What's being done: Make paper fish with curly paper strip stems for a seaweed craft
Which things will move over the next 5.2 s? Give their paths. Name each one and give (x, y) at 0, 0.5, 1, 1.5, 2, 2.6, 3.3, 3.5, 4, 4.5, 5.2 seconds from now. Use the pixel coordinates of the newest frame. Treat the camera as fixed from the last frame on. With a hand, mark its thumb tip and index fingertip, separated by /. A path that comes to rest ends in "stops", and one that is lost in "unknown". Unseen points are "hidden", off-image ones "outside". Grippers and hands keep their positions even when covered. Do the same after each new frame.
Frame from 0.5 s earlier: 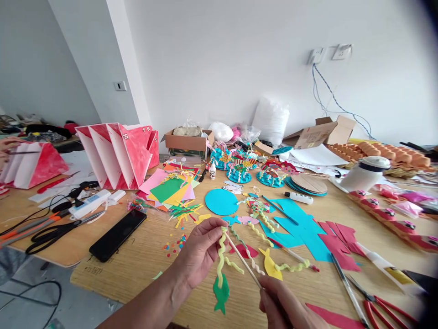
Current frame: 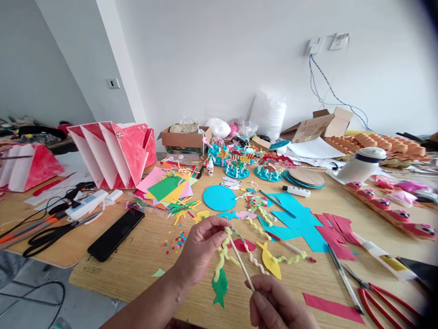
wooden skewer stick: hidden hidden (299, 295) (296, 308) (287, 317) (277, 328) (306, 275) (308, 325) (278, 263) (287, 314) outside
curly yellow stem: (222, 254) (222, 253) (238, 247) (240, 252) (247, 262) (238, 268) (239, 245) (241, 262) (240, 242) (244, 264) (244, 268)
left hand: (230, 233)/(229, 226) (231, 233)/(227, 227) (239, 237)/(232, 234) (239, 249)/(232, 245) (246, 261)/(250, 257) (238, 266)/(239, 267) (234, 234)/(229, 235) (237, 251)/(232, 250) (234, 230)/(230, 232) (238, 253)/(231, 252) (236, 251)/(229, 251)

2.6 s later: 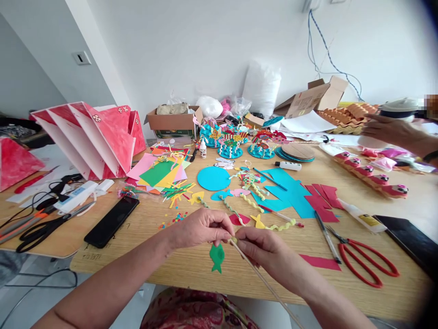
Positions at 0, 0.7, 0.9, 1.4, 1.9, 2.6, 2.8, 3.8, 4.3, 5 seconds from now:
wooden skewer stick: (268, 286) (296, 239) (297, 281) (270, 232) (278, 274) (304, 292) (273, 268) (281, 221) (271, 216) (278, 213)
curly yellow stem: (233, 240) (233, 220) (235, 234) (234, 217) (238, 235) (237, 239) (236, 235) (246, 209) (249, 206) (252, 208)
left hand: (233, 238)/(233, 239) (227, 210)/(223, 211) (230, 225)/(226, 225) (227, 206)/(224, 209) (232, 227)/(226, 227) stops
right hand: (233, 242)/(237, 255) (236, 229)/(235, 234) (244, 234)/(248, 242) (241, 228)/(240, 237) (254, 239)/(260, 248) (250, 247)/(253, 253) (251, 243)/(259, 249) (276, 221)/(263, 222) (277, 216)/(267, 221) (290, 226)/(269, 214)

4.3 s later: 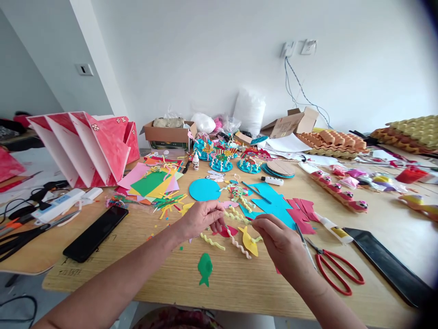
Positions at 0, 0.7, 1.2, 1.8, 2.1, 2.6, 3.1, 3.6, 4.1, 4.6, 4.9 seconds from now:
wooden skewer stick: (255, 225) (260, 222) (258, 227) (276, 245) (345, 258) stops
curly yellow stem: (236, 217) (239, 218) (240, 223) (245, 230) (239, 223) (252, 243) (209, 240) stops
curly yellow stem: (213, 242) (213, 242) (213, 242) (213, 242) (213, 242) (219, 252) (225, 263) (215, 268) (218, 264) stops
left hand: (229, 213)/(224, 219) (226, 214)/(225, 224) (231, 217)/(230, 230) (240, 218)/(234, 220) (230, 214)/(227, 214) (242, 233)/(237, 233) (204, 252)/(213, 253) (196, 268)/(211, 267) (209, 265)/(215, 263) (208, 261)/(211, 262) (207, 263)/(214, 259)
right hand: (259, 225)/(251, 230) (271, 234)/(253, 224) (274, 236)/(258, 226) (285, 250)/(282, 255) (357, 268)/(355, 274) (305, 251)/(299, 245) (235, 262)/(230, 267) (223, 265)/(216, 269) (223, 264)/(223, 267) (228, 263)/(226, 270) (227, 267)/(224, 270)

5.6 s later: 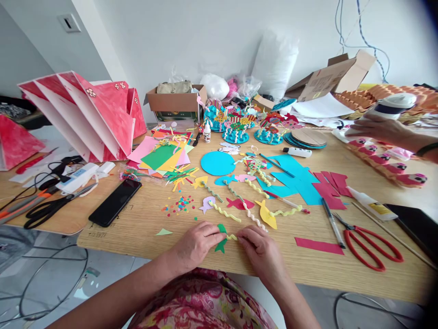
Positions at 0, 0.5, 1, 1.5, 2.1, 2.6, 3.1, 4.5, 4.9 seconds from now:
right hand: (241, 234)/(237, 241) (240, 234)/(236, 240) (234, 240)/(226, 238) (233, 244)/(226, 242) (234, 244)/(226, 240) (235, 244)/(225, 239) (232, 244)/(225, 243) (236, 242)/(225, 242) (235, 242)/(226, 242)

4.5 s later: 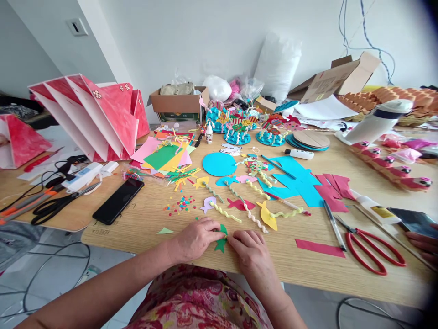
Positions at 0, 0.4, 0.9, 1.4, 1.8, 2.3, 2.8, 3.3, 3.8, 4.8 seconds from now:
curly yellow stem: hidden hidden hidden hidden (229, 237) (233, 240) (235, 247) (273, 214) (238, 155) (208, 150)
green paper fish: (222, 239) (222, 238) (221, 237) (220, 239) (220, 236) (220, 236) (220, 241) (252, 205) (232, 151) (203, 147)
left hand: (218, 238)/(227, 238) (220, 242)/(226, 240) (220, 240)/(226, 238) (218, 242)/(226, 238) (207, 227)/(220, 226) (206, 229)/(214, 229) (201, 230)/(207, 229) (189, 225)/(199, 228) (172, 229)/(185, 228) unknown
right hand: (236, 243)/(226, 242) (235, 242)/(226, 243) (233, 242)/(226, 243) (235, 241)/(226, 242) (238, 240)/(231, 237) (246, 245)/(243, 247) (248, 254)/(246, 259) (292, 232)/(294, 234) (245, 155)/(249, 159) (210, 149)/(213, 147)

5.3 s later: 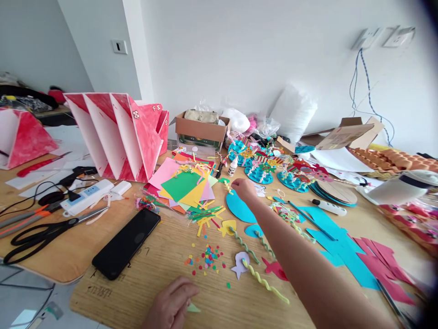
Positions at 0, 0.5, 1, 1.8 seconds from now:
left hand: (186, 298)/(201, 296) (198, 285)/(214, 284) (236, 223)/(238, 213) (235, 207)/(233, 201)
right hand: (231, 185)/(233, 184) (317, 246)/(314, 251) (271, 218)/(269, 211) (257, 193)/(259, 191)

